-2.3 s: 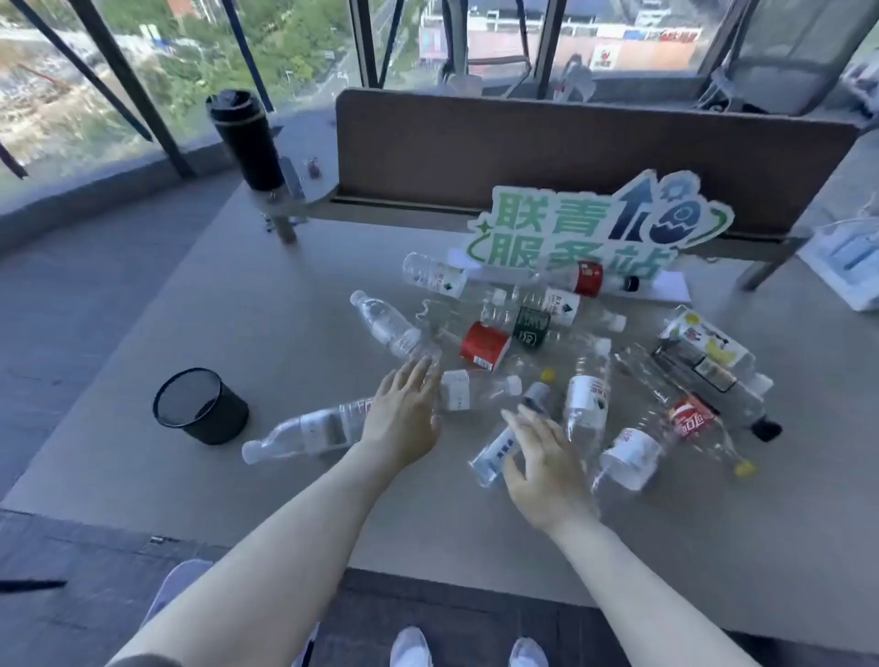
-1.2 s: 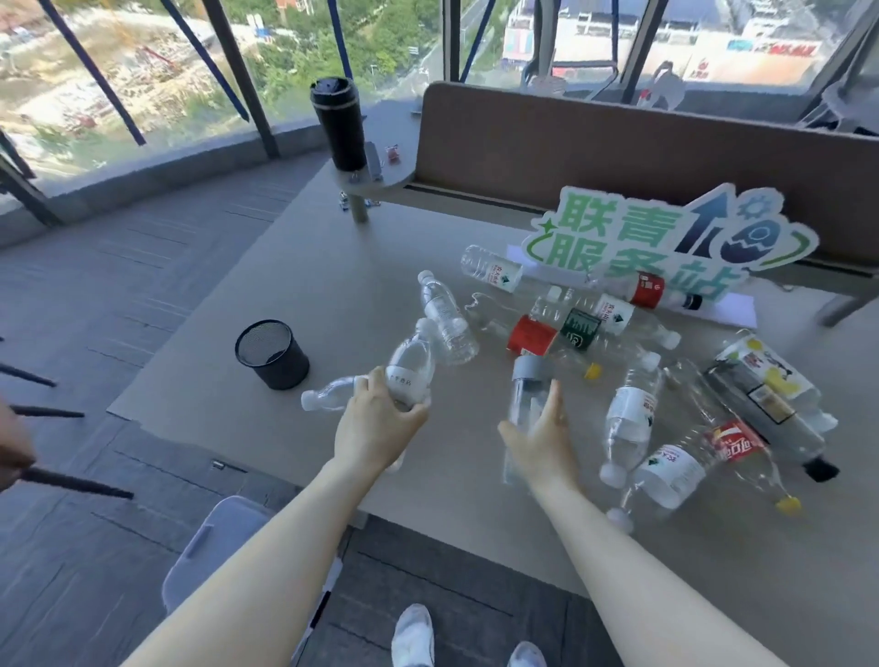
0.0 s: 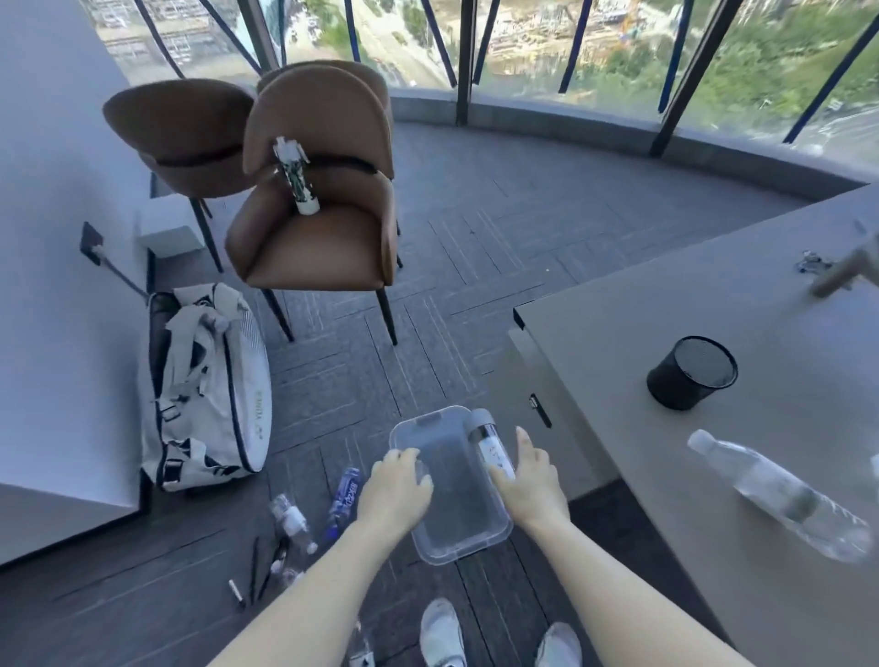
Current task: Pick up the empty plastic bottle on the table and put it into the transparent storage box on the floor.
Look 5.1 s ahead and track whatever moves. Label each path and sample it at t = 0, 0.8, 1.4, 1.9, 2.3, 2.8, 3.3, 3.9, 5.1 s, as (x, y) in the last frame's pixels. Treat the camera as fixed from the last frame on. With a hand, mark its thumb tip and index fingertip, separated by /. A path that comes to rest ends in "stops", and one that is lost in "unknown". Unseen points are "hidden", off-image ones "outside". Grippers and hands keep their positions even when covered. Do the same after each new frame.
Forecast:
clear bottle with grey cap: (492, 451) hidden hidden hidden hidden hidden (488, 470) hidden hidden
tall clear bottle with white cap: (783, 495) (780, 487) outside outside outside (621, 386) (529, 438) hidden hidden
small clear water bottle with white cap: outside outside outside outside (866, 427) (511, 410) (469, 476) hidden hidden
left hand: (423, 472)/(415, 448) (665, 446)/(669, 420) outside outside/(866, 438) outside/(855, 433) (540, 425)/(474, 395) (453, 456)/(447, 444) (489, 426)/(487, 414) outside
right hand: (493, 462)/(522, 425) (762, 500)/(786, 451) outside outside outside (604, 397)/(622, 359) (509, 438)/(538, 411) (557, 457)/(565, 431) outside

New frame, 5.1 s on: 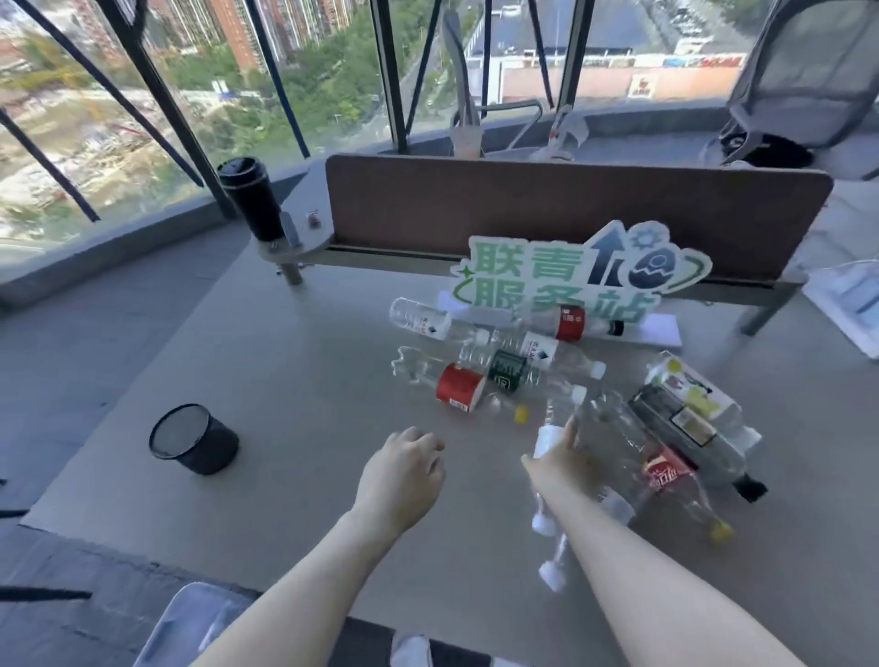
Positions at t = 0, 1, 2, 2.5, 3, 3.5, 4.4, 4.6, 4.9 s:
red-label cola bottle with yellow cap: (460, 386) (439, 422) outside outside outside stops
clear water bottle with white label: (552, 447) (555, 440) (69, 640) outside outside hidden hidden hidden hidden
clear water bottle with white and red label: (608, 512) (608, 512) (608, 512) (608, 512) (608, 512) (608, 512) (594, 510) (588, 501) (615, 477)
left hand: (433, 452)/(441, 441) (446, 446)/(433, 404) outside outside outside (137, 577)/(156, 558) (513, 486)/(518, 474) (498, 445)/(502, 425) (503, 386)/(512, 350)
right hand: (524, 452)/(584, 409) (538, 444)/(595, 397) outside/(50, 569) outside outside/(36, 645) (215, 570)/(226, 534) (578, 498)/(649, 470) (576, 500)/(633, 452) (602, 476)/(663, 425)

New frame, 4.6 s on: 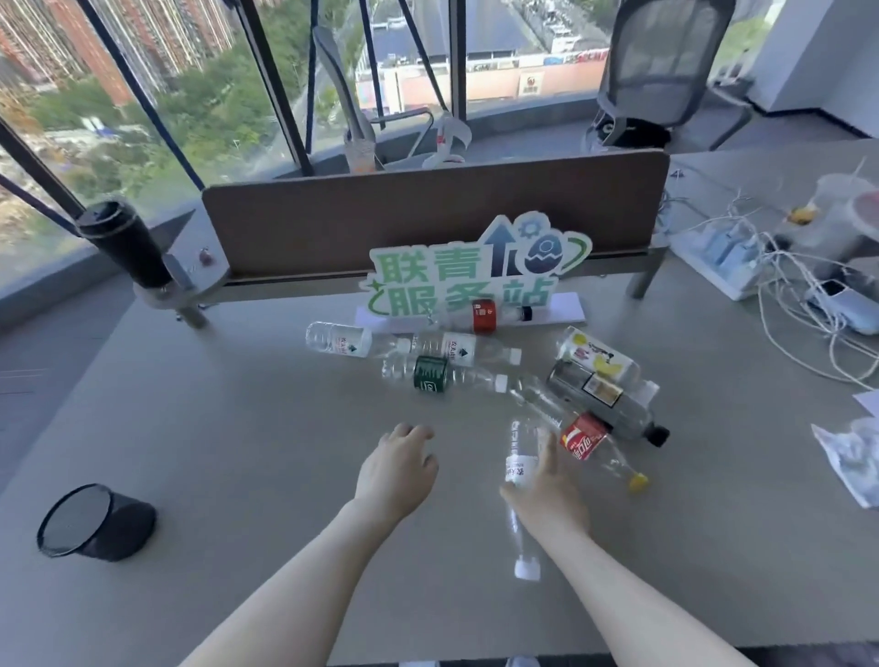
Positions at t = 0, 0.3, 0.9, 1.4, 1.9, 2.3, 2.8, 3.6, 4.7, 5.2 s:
clear water bottle with white and red label: (523, 481) (541, 453) (495, 454) (329, 476) outside outside outside hidden hidden hidden
clear bottle with green label: (431, 374) (440, 376) (404, 418) (233, 515) outside outside hidden hidden hidden hidden
white-label water bottle with green logo: (459, 349) (459, 349) (459, 349) (459, 349) (459, 349) (459, 349) (459, 349) (459, 349) (425, 394) (433, 411)
left hand: (426, 450)/(429, 428) (426, 390)/(430, 353) (404, 427)/(384, 401) (232, 522)/(194, 514) outside outside outside (169, 580)/(189, 552) (331, 408)/(337, 394) (349, 355)/(361, 318)
right hand: (508, 484)/(552, 426) (526, 456)/(570, 396) (472, 450)/(518, 391) (309, 492)/(326, 405) outside/(33, 658) outside outside (289, 547)/(295, 531) (413, 409)/(396, 373) (398, 390)/(427, 360)

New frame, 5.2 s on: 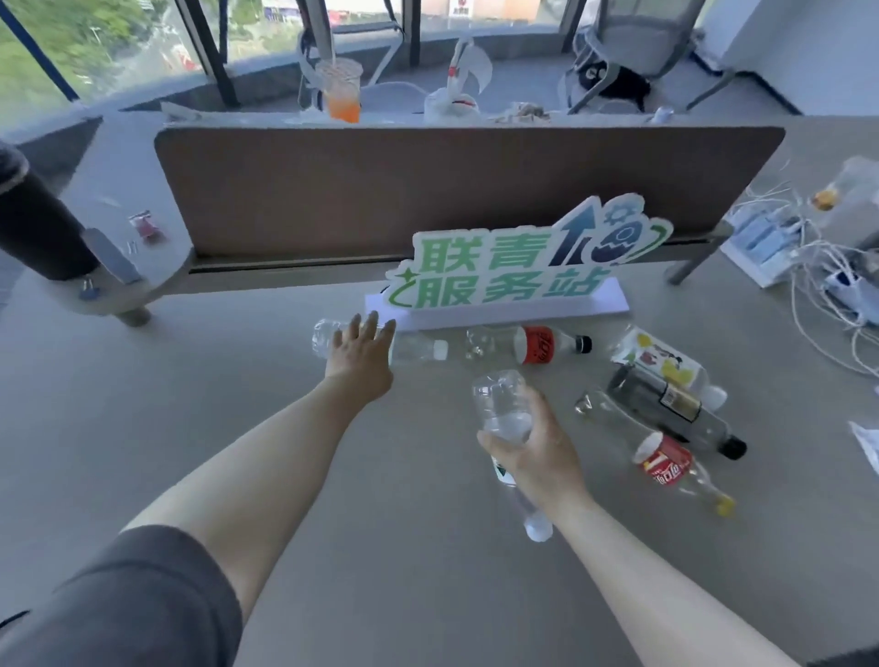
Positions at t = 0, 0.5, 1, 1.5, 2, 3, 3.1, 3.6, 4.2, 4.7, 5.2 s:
white-label water bottle with green logo: (511, 447) (497, 469) (408, 590) outside outside hidden hidden hidden hidden hidden hidden
white-label water bottle with green logo: (371, 344) (374, 417) (250, 664) outside outside outside stops
large cola bottle with yellow cap: (665, 459) (665, 459) (665, 459) (665, 459) (665, 459) (665, 459) (665, 459) (650, 458) (642, 454) (678, 460) (556, 439)
small cola bottle with black cap: (536, 344) (536, 344) (536, 344) (536, 344) (536, 344) (536, 344) (536, 344) (536, 344) (536, 344) (529, 361) (424, 447)
left hand: (377, 367)/(387, 318) (390, 434)/(362, 418) outside outside outside outside outside (612, 528)/(599, 495) (566, 413)/(551, 375) (523, 383)/(508, 351) (448, 470)/(400, 469)
right hand: (483, 433)/(509, 387) (468, 453)/(493, 407) (371, 655)/(368, 575) outside outside outside outside (680, 494)/(682, 436) (663, 476)/(669, 421) (683, 471)/(704, 419) (572, 473)/(569, 401)

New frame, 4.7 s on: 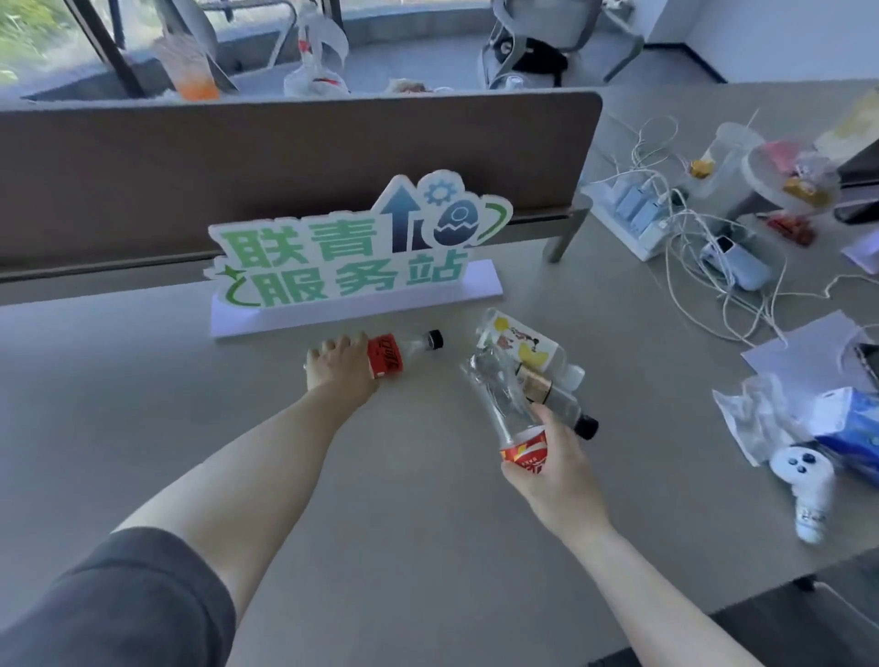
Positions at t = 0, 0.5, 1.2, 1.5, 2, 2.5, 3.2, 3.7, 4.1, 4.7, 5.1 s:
large cola bottle with yellow cap: (523, 446) (380, 431) outside outside outside hidden hidden hidden hidden hidden hidden
small cola bottle with black cap: (382, 355) (193, 465) outside outside outside hidden hidden hidden hidden hidden hidden
dark bottle with black cap: (544, 395) (544, 395) (544, 395) (544, 395) (544, 395) (544, 395) (544, 395) (514, 383) (504, 430) (609, 444) (525, 381)
bottle with yellow and white label: (525, 345) (525, 345) (525, 345) (525, 345) (525, 345) (525, 345) (525, 345) (525, 345) (525, 345) (512, 365) (426, 373)
left hand: (372, 379)/(359, 346) (215, 490)/(161, 494) outside outside outside outside outside/(231, 609) (449, 466)/(442, 437) (459, 391)/(461, 365) (510, 372)/(524, 341) (460, 403)/(430, 376)
right hand: (505, 460)/(531, 404) (358, 479)/(365, 401) outside outside outside outside (376, 602)/(374, 537) (518, 423)/(534, 367) (530, 472)/(538, 411) (638, 476)/(676, 431) (562, 432)/(590, 373)

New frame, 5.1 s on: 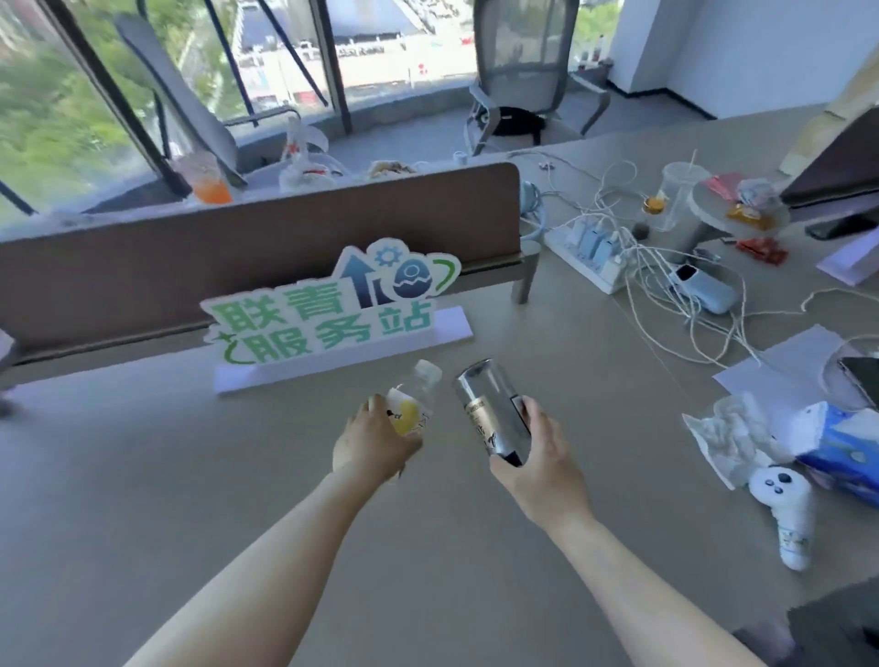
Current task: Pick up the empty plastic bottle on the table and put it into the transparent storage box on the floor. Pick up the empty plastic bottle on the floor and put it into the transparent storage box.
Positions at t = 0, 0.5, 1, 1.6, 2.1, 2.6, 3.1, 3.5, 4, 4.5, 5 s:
dark bottle with black cap: (497, 415) (170, 569) outside outside outside stops
bottle with yellow and white label: (402, 414) outside outside outside stops
left hand: (412, 437)/(387, 414) outside outside outside outside unknown
right hand: (495, 456)/(518, 399) outside/(59, 649) outside outside outside outside outside outside outside outside outside

